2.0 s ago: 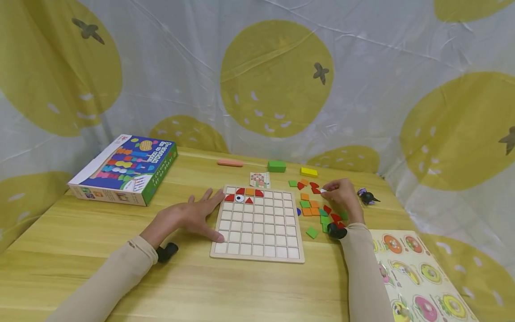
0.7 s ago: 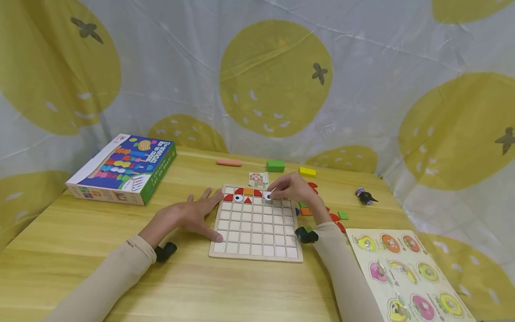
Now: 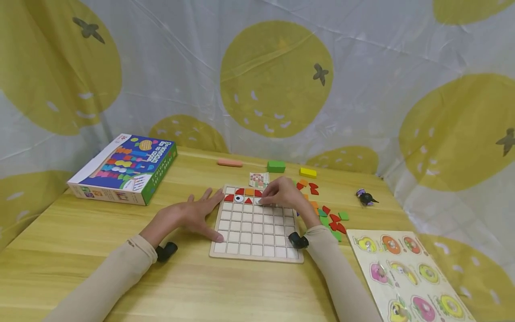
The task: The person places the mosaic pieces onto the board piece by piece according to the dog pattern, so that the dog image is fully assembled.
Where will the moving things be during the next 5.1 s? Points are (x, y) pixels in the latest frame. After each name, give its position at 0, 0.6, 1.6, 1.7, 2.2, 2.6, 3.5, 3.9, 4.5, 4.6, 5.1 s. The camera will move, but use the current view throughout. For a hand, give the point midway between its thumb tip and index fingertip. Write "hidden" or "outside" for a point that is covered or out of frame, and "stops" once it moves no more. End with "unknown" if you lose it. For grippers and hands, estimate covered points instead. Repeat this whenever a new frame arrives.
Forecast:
red quarter-circle tile: (315, 191) (315, 191) hidden hidden (315, 190) (313, 192) (295, 191) (270, 200) stops
right hand: (256, 202) (254, 202) (282, 187) (291, 186) (307, 192) (306, 196) (287, 191) (264, 197) (261, 200) (261, 200) (287, 195)

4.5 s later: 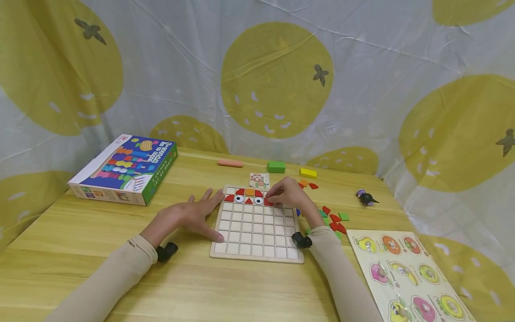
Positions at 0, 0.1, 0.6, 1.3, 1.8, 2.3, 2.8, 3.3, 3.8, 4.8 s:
green square tile: (304, 205) (304, 205) (304, 205) (304, 205) (304, 205) (304, 206) (304, 206) (299, 196) (247, 201) (228, 205)
right hand: (262, 200) (261, 200) (287, 195) (301, 204) (301, 205) (301, 205) (302, 207) (295, 198) (244, 199) (225, 203)

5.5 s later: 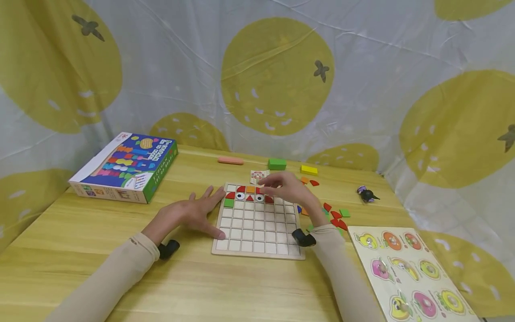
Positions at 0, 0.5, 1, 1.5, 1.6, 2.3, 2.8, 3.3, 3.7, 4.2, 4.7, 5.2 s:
red quarter-circle tile: (336, 215) (336, 215) (336, 215) (336, 215) (336, 215) (331, 210) (330, 209) (328, 208) (321, 202) (284, 206) (251, 211) (240, 205)
right hand: (254, 189) (298, 188) (309, 198) (325, 207) (326, 207) (321, 207) (321, 208) (321, 209) (315, 202) (276, 202) (247, 211) (237, 205)

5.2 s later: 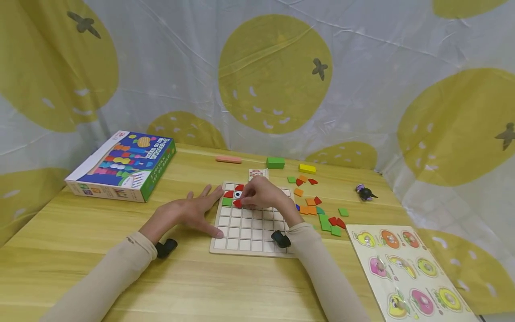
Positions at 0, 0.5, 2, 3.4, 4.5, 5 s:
red quarter-circle tile: (317, 200) (317, 200) hidden (316, 201) (318, 198) (297, 187)
right hand: (235, 204) (233, 206) (287, 189) (310, 201) (313, 202) (289, 193)

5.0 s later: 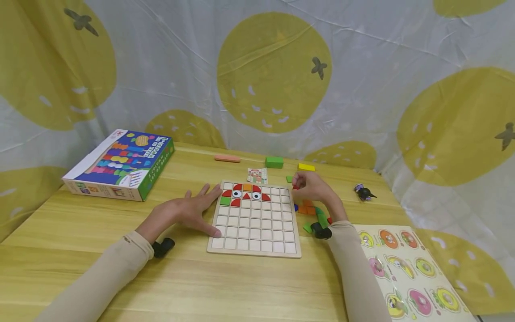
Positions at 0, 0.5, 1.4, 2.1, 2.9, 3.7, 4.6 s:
red quarter-circle tile: (295, 187) (265, 203) (260, 205) (256, 204) hidden hidden (256, 205)
right hand: (288, 192) (258, 206) (255, 207) (251, 205) (235, 207) (236, 204) (275, 190)

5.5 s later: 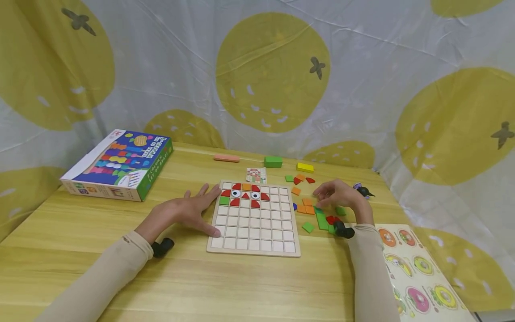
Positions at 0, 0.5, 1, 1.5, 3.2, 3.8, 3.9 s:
green square tile: (289, 179) (289, 179) (290, 184) (294, 188) (266, 205) stops
right hand: (311, 201) (293, 185) (288, 186) (289, 189) (261, 203) (289, 209) (295, 219)

